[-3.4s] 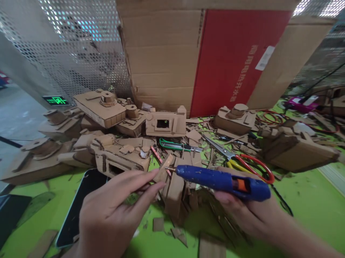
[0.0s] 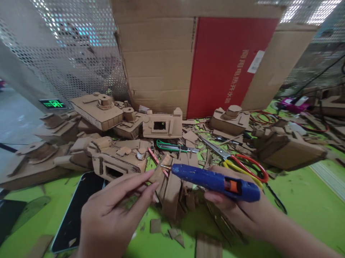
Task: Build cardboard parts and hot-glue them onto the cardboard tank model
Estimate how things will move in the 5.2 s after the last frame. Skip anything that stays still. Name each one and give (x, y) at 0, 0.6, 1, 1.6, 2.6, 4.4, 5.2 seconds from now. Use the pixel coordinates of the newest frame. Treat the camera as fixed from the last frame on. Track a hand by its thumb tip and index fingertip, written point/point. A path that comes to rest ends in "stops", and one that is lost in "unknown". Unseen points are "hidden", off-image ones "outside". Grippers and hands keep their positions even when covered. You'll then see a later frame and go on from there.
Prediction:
blue hot glue gun: (217, 182) (213, 198) (213, 196) (218, 182) (215, 138) (226, 144) (226, 144)
short cardboard strip: (161, 170) (162, 169) (161, 168) (161, 169) (242, 174) (249, 152) (249, 161)
left hand: (149, 187)/(153, 176) (150, 185)/(155, 176) (150, 185)/(155, 175) (151, 185)/(153, 175) (246, 186)/(230, 171) (245, 159)/(227, 156) (244, 161)/(230, 162)
right hand: (202, 190)/(217, 200) (197, 205)/(215, 211) (197, 204)/(214, 209) (201, 191)/(208, 198) (211, 156)/(209, 151) unknown

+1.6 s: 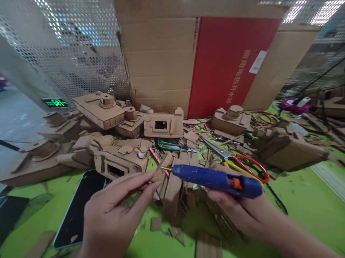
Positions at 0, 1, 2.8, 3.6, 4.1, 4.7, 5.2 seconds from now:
blue hot glue gun: (218, 180) (216, 137) (227, 143) stops
short cardboard strip: (162, 168) (243, 173) (250, 151) (249, 159) (251, 164) (262, 172) (243, 159)
translucent glue stick: hidden hidden hidden (278, 160) (283, 157) (299, 165) (293, 162)
left hand: (152, 183)/(154, 173) (247, 183)/(230, 170) (246, 157)/(228, 155) (245, 160)/(231, 161) (247, 163)/(232, 164) (262, 170)/(240, 170) (238, 158)/(226, 159)
right hand: (202, 189)/(208, 196) (212, 154)/(210, 150) unknown

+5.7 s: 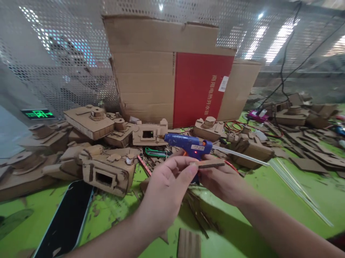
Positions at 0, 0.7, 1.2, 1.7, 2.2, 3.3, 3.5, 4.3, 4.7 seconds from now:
blue hot glue gun: (192, 145) (191, 150) (190, 173) (194, 174) (188, 184) (190, 160) (187, 171) (175, 180) (163, 189)
short cardboard strip: (208, 164) (138, 162) (145, 168) (147, 168) (149, 169) (129, 158) (109, 157) (99, 167) (104, 171)
translucent glue stick: (243, 156) (242, 158) (244, 180) (247, 186) (243, 196) (207, 202) (199, 214) (191, 214) (191, 214)
cardboard tank model with rectangular opening: (108, 171) (108, 171) (108, 171) (108, 171) (108, 171) (108, 171) (108, 171) (108, 171) (102, 179)
left hand: (207, 163)/(202, 164) (133, 174)/(130, 166) (139, 181)/(139, 170) (139, 183)/(141, 172) (140, 182)/(144, 171) (119, 168)/(117, 160) (96, 162)/(97, 160) (100, 175)/(104, 173) (100, 174)/(87, 149)
right hand: (198, 164)/(192, 162) (186, 164)/(186, 173) (183, 183)/(185, 194) (187, 187)/(191, 195) (181, 191)/(185, 198) (195, 169)/(192, 165) (200, 176)/(194, 170) (114, 166)/(107, 163) (106, 163)/(105, 165)

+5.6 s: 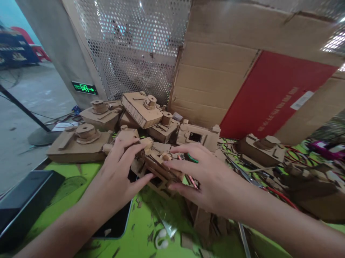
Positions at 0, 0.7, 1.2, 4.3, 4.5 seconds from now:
cardboard tank model with rectangular opening: (156, 168) (157, 167) (159, 168) (158, 161) (158, 161)
left hand: (148, 167)/(149, 144) (150, 170)/(153, 154) (148, 168)/(158, 157) (155, 207)/(171, 214) (160, 213)/(176, 215)
right hand: (170, 184)/(164, 167) (173, 167)/(163, 168) (180, 169)/(167, 164) (195, 166)/(196, 158) (193, 163)/(194, 155)

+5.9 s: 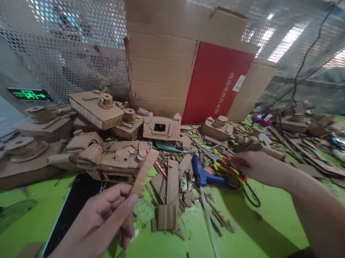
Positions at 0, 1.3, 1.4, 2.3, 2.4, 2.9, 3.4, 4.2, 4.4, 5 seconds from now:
long cardboard strip with red edge: (144, 174) (149, 170) (148, 170) (156, 177) (155, 177) (154, 182) (148, 182) (146, 181) (142, 173) (157, 170)
scissors with red and yellow handles: (218, 163) (238, 170) (235, 172) (189, 203) (184, 207) (183, 210) (178, 211) (188, 183) (189, 178) (181, 210)
left hand: (144, 195)/(140, 207) (144, 195)/(148, 208) (139, 193)/(144, 203) (138, 206)/(150, 211) (139, 205)/(151, 208) (140, 205)/(146, 217) (132, 207)/(142, 213) (140, 197)/(140, 208) (139, 190)/(140, 191) (141, 202)/(137, 197)
right hand: (235, 163)/(231, 167) (233, 225)/(224, 197) unknown

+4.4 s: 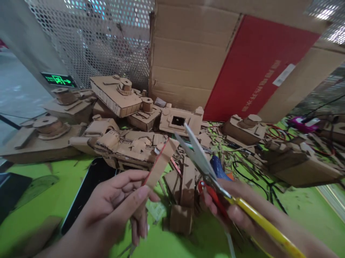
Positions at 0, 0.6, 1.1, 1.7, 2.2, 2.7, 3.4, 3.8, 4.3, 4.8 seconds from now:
long cardboard strip with red edge: (159, 167) (176, 166) (173, 165) (121, 191) (145, 204) (129, 168) (135, 176) (158, 199) (165, 188) (148, 159)
scissors with red and yellow handles: (212, 181) (198, 213) (199, 211) (204, 204) (217, 172) (199, 200) (197, 196) (213, 182) (228, 170) hidden
left hand: (156, 185)/(155, 185) (158, 199)/(152, 192) (156, 189)/(158, 189) (162, 202)/(158, 214) (162, 204)/(162, 193) (133, 172)/(126, 161) (141, 177)/(138, 169) (162, 192)/(162, 192) (166, 205)/(156, 223) (136, 177)/(140, 202)
right hand: (222, 213)/(206, 202) (201, 257)/(210, 236) (197, 240)/(211, 236) (187, 241)/(197, 226) (188, 200)/(199, 198) (186, 245)/(177, 194) (185, 214)/(193, 216) (193, 205)/(207, 214) (208, 195)/(209, 201) unknown

